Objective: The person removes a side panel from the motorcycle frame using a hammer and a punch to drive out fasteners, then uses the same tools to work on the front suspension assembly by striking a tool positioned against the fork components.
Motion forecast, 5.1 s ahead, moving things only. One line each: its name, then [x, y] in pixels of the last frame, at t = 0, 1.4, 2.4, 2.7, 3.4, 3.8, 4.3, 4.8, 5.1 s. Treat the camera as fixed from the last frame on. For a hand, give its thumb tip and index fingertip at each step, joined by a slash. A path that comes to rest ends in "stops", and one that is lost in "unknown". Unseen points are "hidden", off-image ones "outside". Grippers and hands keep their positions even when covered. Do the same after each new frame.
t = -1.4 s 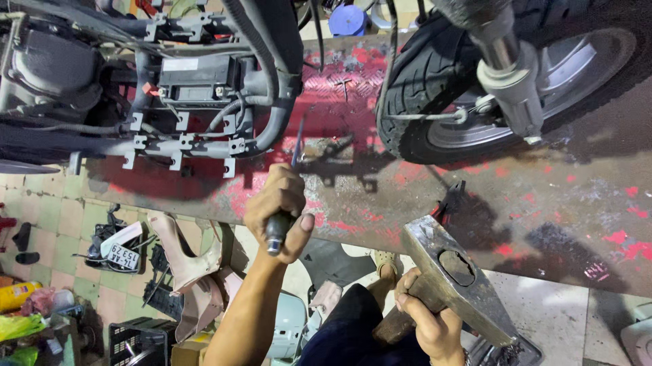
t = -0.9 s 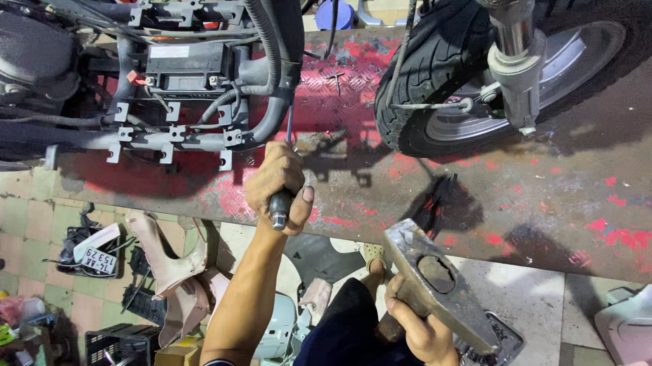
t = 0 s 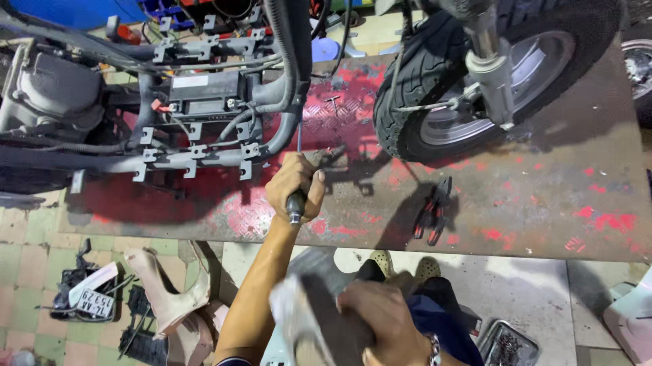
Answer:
large steel hammer: [318, 327] [389, 236] [381, 236] [400, 229] [421, 225] [486, 245] [532, 211] outside outside
long screwdriver with metal striking cap: [297, 178] [341, 146] [346, 131] [349, 134] [349, 147] [348, 159] [399, 209] [577, 199] outside
left hand: [318, 167]/[306, 189] [297, 109]/[304, 101] [299, 98]/[305, 93] [305, 103]/[307, 96] [368, 67]/[377, 61] [368, 131]/[366, 128] [412, 200]/[398, 212] [595, 192]/[571, 205] outside
right hand: [355, 323]/[346, 294] [386, 252]/[396, 244] [377, 254]/[385, 239] [397, 248]/[400, 230] [409, 245]/[412, 242] [468, 261]/[472, 252] [511, 233]/[513, 228] outside outside

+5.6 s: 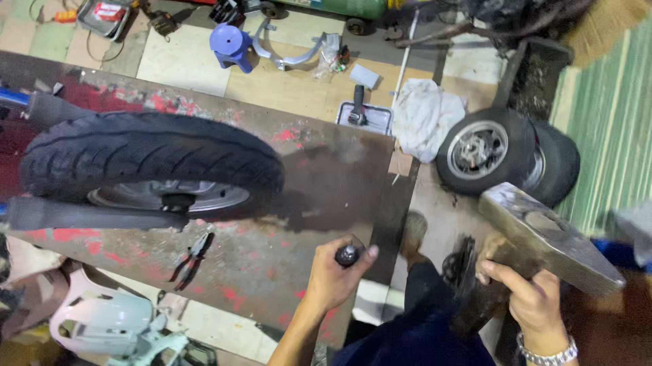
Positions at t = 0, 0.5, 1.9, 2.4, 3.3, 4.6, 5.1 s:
large steel hammer: [530, 249] hidden outside outside outside outside outside
long screwdriver with metal striking cap: [347, 256] hidden [71, 18] [30, 42] [28, 60] [120, 140] [125, 151]
left hand: [380, 259]/[366, 267] [550, 143]/[490, 174] outside [38, 5]/[43, 16] [38, 13]/[31, 23] [59, 178]/[59, 173] [76, 186]/[72, 179]
right hand: [490, 266]/[493, 255] [600, 91]/[572, 96] outside outside [147, 20]/[145, 18] [161, 19]/[157, 17] [167, 22]/[159, 22]

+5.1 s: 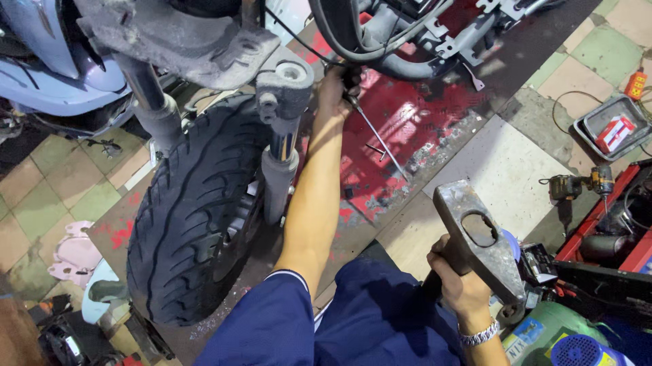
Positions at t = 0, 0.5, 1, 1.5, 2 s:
large steel hammer: [473, 249] [462, 255] [456, 250] [493, 248] [576, 260]
long screwdriver with metal striking cap: [367, 120] [358, 127] [372, 129] [389, 164] [442, 191]
left hand: [345, 65]/[354, 64] [355, 91]/[358, 88] [346, 69]/[354, 66] [349, 120]/[362, 134] [426, 142]/[432, 152]
right hand: [432, 260]/[437, 251] [429, 263]/[434, 258] [424, 264]/[430, 261] [470, 258]/[476, 258] [555, 279]/[556, 275]

